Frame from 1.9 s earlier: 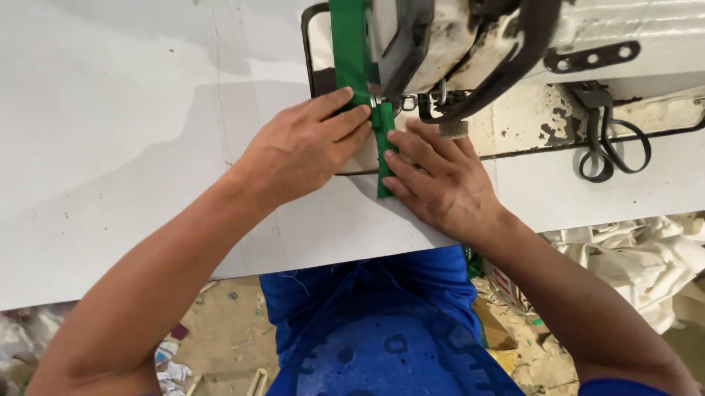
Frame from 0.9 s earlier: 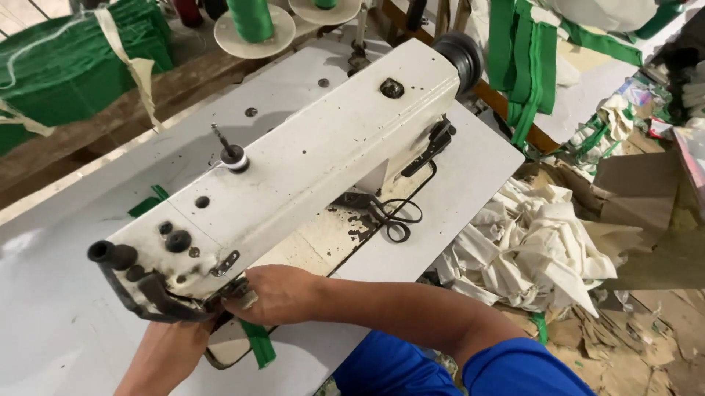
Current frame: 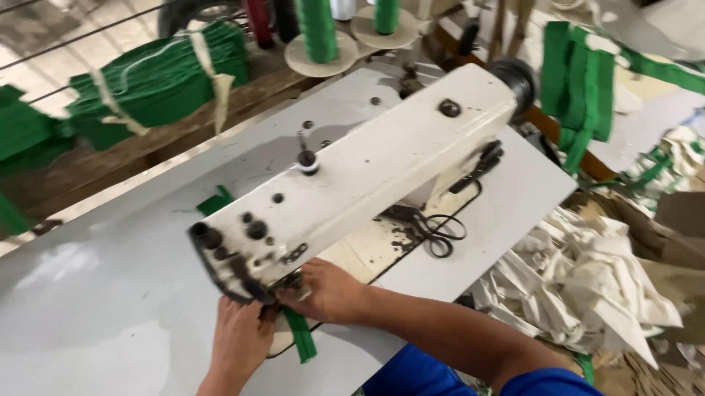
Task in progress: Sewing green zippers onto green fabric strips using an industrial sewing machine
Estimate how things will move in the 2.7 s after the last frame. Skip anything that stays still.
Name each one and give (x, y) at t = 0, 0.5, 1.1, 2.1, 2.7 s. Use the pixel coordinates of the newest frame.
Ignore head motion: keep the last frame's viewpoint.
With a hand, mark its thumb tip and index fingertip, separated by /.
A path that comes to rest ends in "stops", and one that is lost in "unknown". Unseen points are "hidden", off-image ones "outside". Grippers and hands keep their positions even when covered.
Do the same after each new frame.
green fabric strip with zipper: (256, 275) (244, 270) (244, 267) (238, 274) (241, 286)
left hand: (269, 314)/(269, 303) (269, 316)/(263, 304) (274, 309)/(271, 302) (260, 321)/(264, 317) (262, 321)/(263, 314)
right hand: (277, 298)/(276, 294) (281, 273)/(261, 282) (283, 305)/(270, 295) (285, 349)/(279, 329) (293, 337)/(289, 327)

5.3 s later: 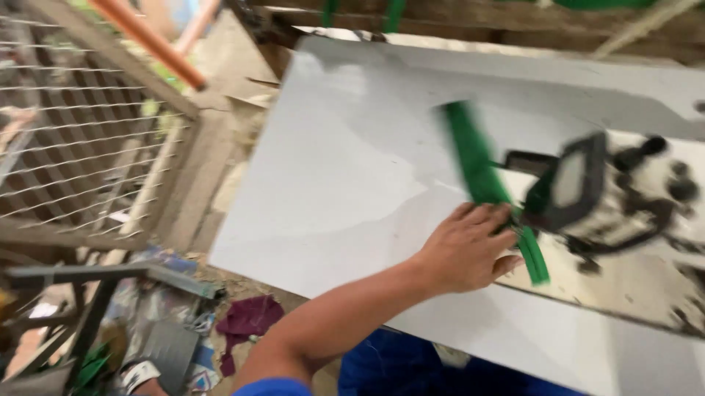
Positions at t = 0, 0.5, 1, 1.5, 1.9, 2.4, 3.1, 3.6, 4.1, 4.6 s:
green fabric strip with zipper: (490, 187) (451, 217) (448, 212) (448, 212) (439, 216) (453, 190) (446, 195) (454, 258) (409, 279) (400, 278)
black scissors: outside outside outside outside outside outside outside outside (581, 309) (471, 273)
left hand: (519, 255)/(509, 230) (533, 280)/(514, 233) (516, 295)/(514, 235) (506, 290)/(505, 244) (502, 280)/(502, 246) (510, 257)/(512, 221) (506, 264)/(514, 212) (494, 250)/(471, 240) (404, 254)/(388, 235) (403, 259)/(389, 234)

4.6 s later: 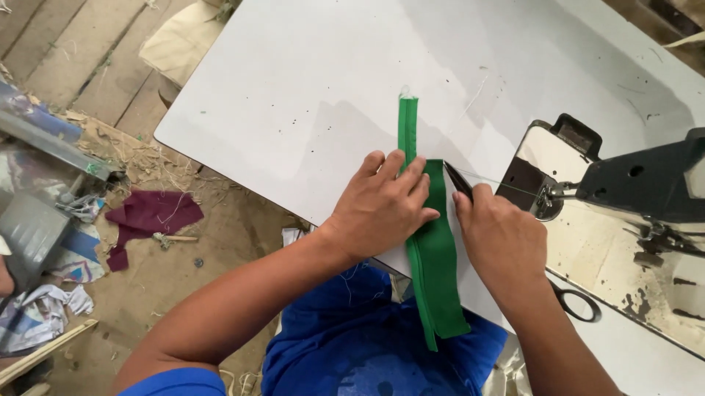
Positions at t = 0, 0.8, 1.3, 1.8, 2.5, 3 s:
green fabric strip with zipper: (430, 229) (439, 158) (441, 155) (500, 192) (509, 204) (441, 155)
black scissors: (512, 242) (550, 343) (615, 319) (575, 285) (547, 281) (651, 325)
left hand: (441, 210)/(427, 176) (461, 270)/(452, 249) (445, 280)/(420, 263) (427, 255)/(415, 243) (407, 305)/(403, 231) (356, 150)/(365, 140)
right hand: (457, 198)/(484, 212) (485, 310)/(512, 311) (583, 285)/(594, 308) (553, 284)/(569, 311) (436, 276)/(447, 277) (602, 279)/(611, 272)

